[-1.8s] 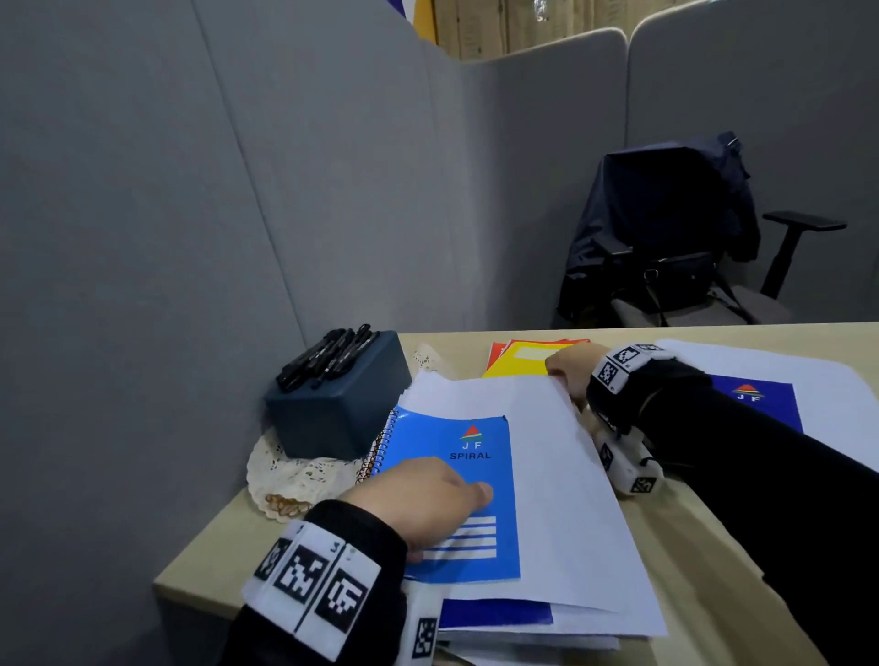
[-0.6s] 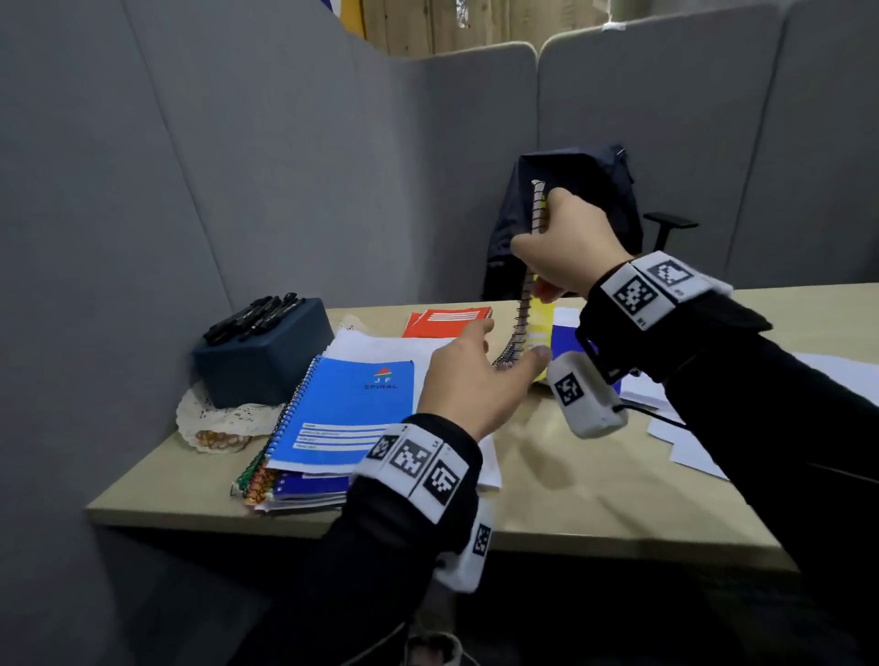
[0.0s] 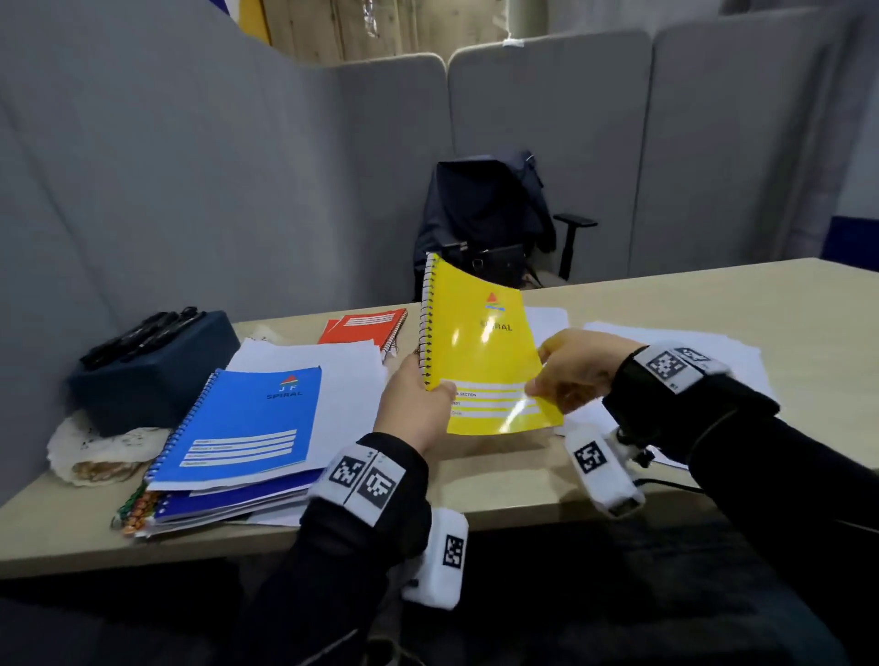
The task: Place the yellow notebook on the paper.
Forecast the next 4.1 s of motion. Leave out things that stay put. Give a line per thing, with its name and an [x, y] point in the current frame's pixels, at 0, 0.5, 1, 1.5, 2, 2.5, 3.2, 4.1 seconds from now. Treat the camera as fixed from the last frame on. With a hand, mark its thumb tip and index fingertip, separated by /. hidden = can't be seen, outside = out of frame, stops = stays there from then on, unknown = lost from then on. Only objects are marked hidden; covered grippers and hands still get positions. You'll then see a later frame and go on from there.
yellow spiral notebook: [481, 350] [485, 395] [489, 403] [495, 426] [479, 432] [437, 428] [468, 405] [492, 412]
white sheet of paper: [687, 350] [687, 350] [658, 368] [655, 382] [547, 314] [502, 386] [535, 376] [525, 370]
left hand: [447, 377]/[445, 354] [475, 424]/[465, 416] [484, 442]/[469, 451] [466, 393]/[456, 405] [410, 346]/[415, 319] [407, 424]/[410, 431] [427, 466]/[439, 430] [458, 465]/[423, 412]
right hand: [532, 397]/[534, 389] [519, 393]/[540, 396] [612, 471]/[593, 410] [666, 442]/[615, 415] [607, 336]/[551, 318] [499, 424]/[473, 425] [507, 472]/[474, 445] [568, 377]/[569, 353]

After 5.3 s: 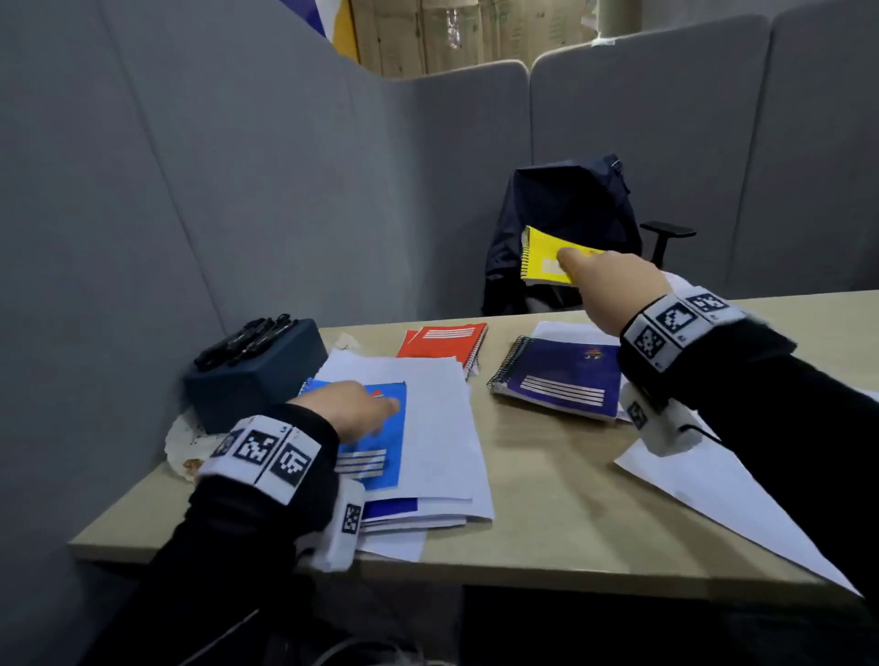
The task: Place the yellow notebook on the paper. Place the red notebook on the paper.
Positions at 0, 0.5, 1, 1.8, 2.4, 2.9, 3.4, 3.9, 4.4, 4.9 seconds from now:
yellow spiral notebook: [560, 260] [585, 364] stops
red spiral notebook: [445, 342] [445, 342] [440, 338] [484, 289] [535, 297] [573, 362] [586, 392] [602, 427] [608, 434] [588, 443]
white sheet of paper: [673, 286] [682, 358] stops
white sheet of paper: [735, 494] [735, 494] [735, 494] [735, 494] [735, 494] [735, 494] [735, 494] [863, 449] [863, 382] [641, 385]
left hand: [390, 402]/[378, 433] [382, 421]/[361, 458] [372, 415]/[357, 447] [390, 424]/[361, 448] [499, 340]/[499, 334] [610, 334]/[589, 361] [573, 366]/[565, 379] [536, 346]/[534, 358] [498, 363]/[507, 373] [509, 366]/[519, 359]
right hand: [605, 281]/[579, 260] [497, 345]/[495, 334] [457, 364]/[454, 357] [508, 239]/[495, 233] [589, 260]/[582, 236] [598, 307]/[562, 373] [624, 337]/[609, 390] [830, 568]/[786, 524] outside [736, 421]/[667, 427]

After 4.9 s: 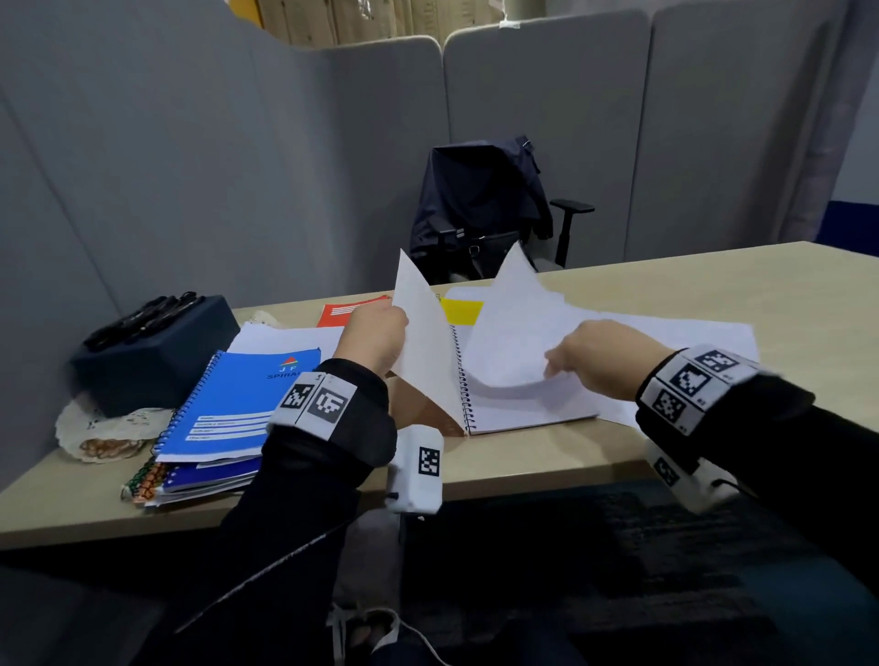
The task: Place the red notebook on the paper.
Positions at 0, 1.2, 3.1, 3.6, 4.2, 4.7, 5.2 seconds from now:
red spiral notebook: [481, 384] [506, 363] [484, 314] stops
red spiral notebook: [350, 312] [350, 312] [353, 310] [382, 243] [478, 340] [487, 368] [491, 376]
white sheet of paper: [519, 330] [521, 317] [544, 311] stops
white sheet of paper: [694, 343] [694, 343] [694, 343] [694, 343] [694, 343] [655, 360] [669, 304]
left hand: [403, 317]/[411, 311] [471, 370]/[486, 362] [278, 385]/[245, 396] [305, 372]/[295, 395] [419, 352]/[433, 350] [514, 450]/[496, 398] [477, 383]/[477, 394]
right hand: [586, 350]/[540, 362] [526, 427]/[531, 357] [379, 327]/[389, 319] [381, 179]/[393, 164] [467, 259]/[462, 223] [641, 483]/[611, 431] [674, 308]/[673, 314]

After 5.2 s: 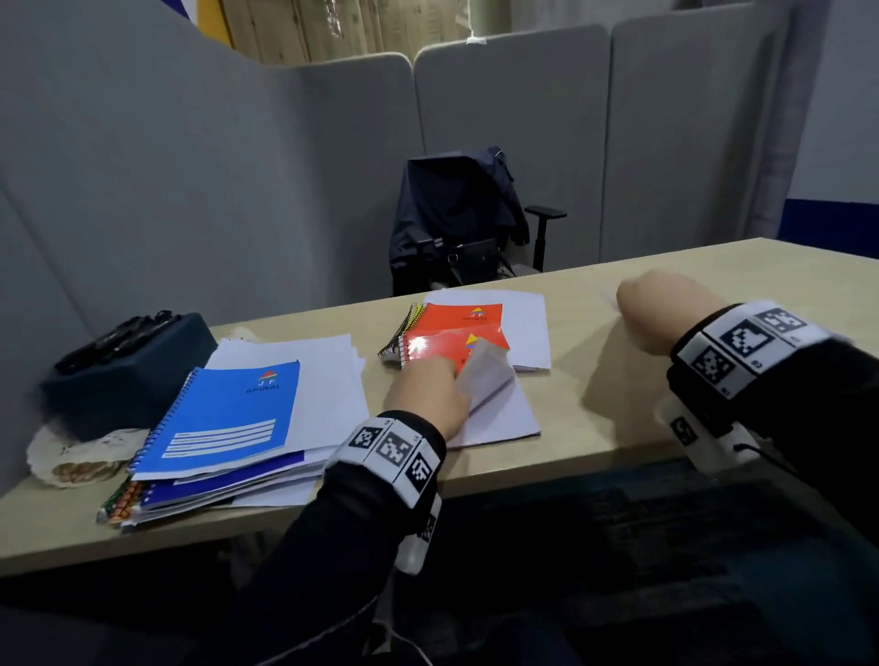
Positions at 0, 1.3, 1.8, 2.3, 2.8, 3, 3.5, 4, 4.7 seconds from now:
red spiral notebook: [464, 378] [470, 358] [575, 352] [527, 266] [552, 252] [579, 255] [613, 224] [647, 193] [682, 160]
white sheet of paper: [611, 298] [520, 403] [588, 319] [583, 315] [630, 331] [692, 335] [714, 319] [731, 317] [675, 294]
left hand: [451, 385]/[450, 395] [435, 392]/[438, 393] [503, 318]/[496, 336] [497, 311]/[472, 335] [513, 325]/[507, 320] [510, 322]/[509, 317] [609, 358]/[620, 331] [636, 330]/[629, 328] [675, 312]/[641, 294]
right hand: [631, 304]/[632, 310] [516, 410]/[472, 382] [566, 359]/[545, 342] [542, 346]/[513, 313] [566, 349]/[588, 314] [592, 332]/[644, 314] [640, 329]/[676, 306] [666, 313]/[671, 296] [686, 274]/[684, 282]

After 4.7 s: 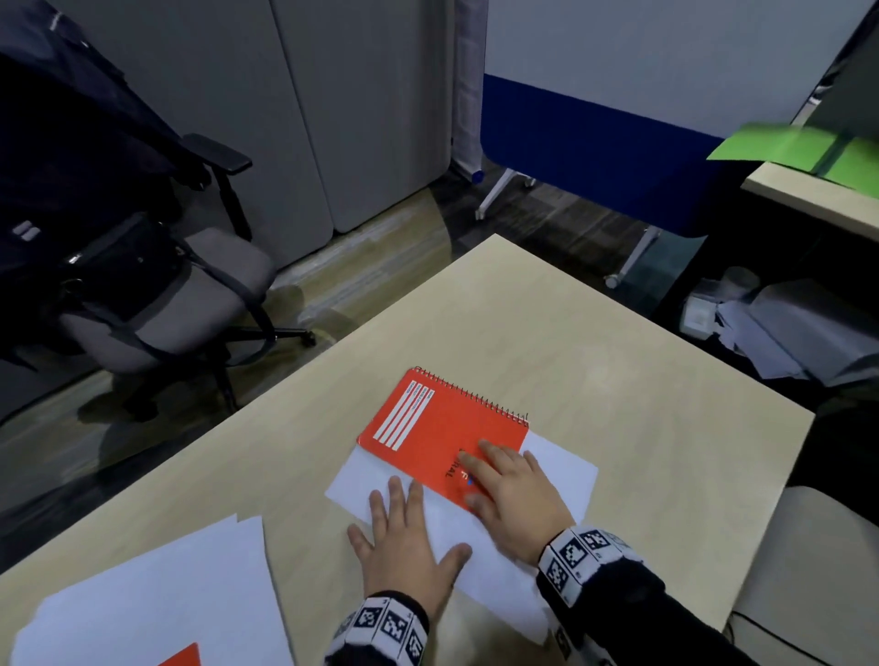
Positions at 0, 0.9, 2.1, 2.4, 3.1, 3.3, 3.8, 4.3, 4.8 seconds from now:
red spiral notebook: [183, 656] hidden hidden hidden outside outside outside outside [600, 592]
red spiral notebook: [442, 434] [499, 303] [515, 274] stops
white sheet of paper: [172, 597] [172, 597] [172, 597] [172, 597] [187, 626] [183, 625] [360, 557] [484, 512] [554, 473]
white sheet of paper: [460, 519] [504, 350] [518, 316] [524, 304] [524, 319] stops
left hand: [465, 536]/[411, 475] [401, 452]/[346, 408] [421, 420]/[335, 391] [412, 407]/[339, 387] outside outside outside [406, 628]/[402, 564] [492, 575]/[483, 523]
right hand: [467, 488]/[458, 449] [509, 351]/[488, 323] [526, 317]/[508, 295] [499, 326]/[498, 290] outside outside outside/[307, 627] outside/[422, 579] [545, 649]/[540, 524]

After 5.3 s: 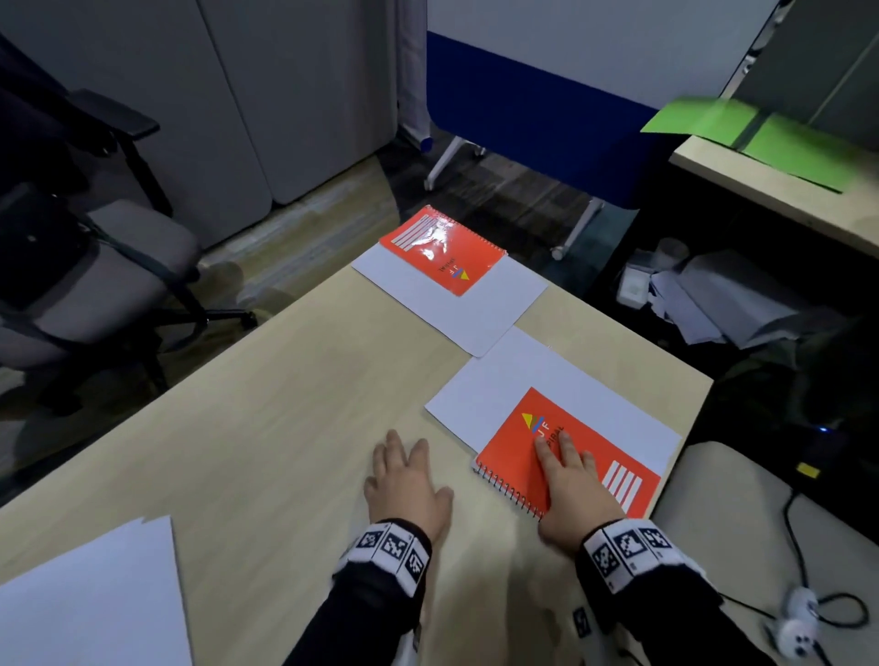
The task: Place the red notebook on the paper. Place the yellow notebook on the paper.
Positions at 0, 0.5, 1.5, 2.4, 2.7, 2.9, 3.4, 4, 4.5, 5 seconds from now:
yellow spiral notebook: outside outside outside outside outside outside [358, 642] [515, 580] [541, 536] [541, 533]
red spiral notebook: [566, 460] [609, 410] [617, 411] stops
white sheet of paper: [96, 597] [96, 597] [96, 597] [146, 597] [227, 563] [247, 544] [352, 491] [479, 463] [504, 433] [508, 429]
white sheet of paper: [547, 391] [586, 353] [587, 341] stops
left hand: [446, 487]/[420, 434] [461, 490]/[413, 428] [361, 494]/[351, 467] outside outside outside outside/[303, 627] [461, 646]/[463, 572] [440, 608]/[389, 526] [427, 609]/[388, 529]
right hand: [559, 512]/[543, 431] [602, 471]/[586, 392] [515, 466]/[515, 412] outside outside outside/[248, 657] [417, 616]/[396, 548] [481, 606]/[488, 530] [518, 555]/[525, 487] [518, 556]/[526, 489]

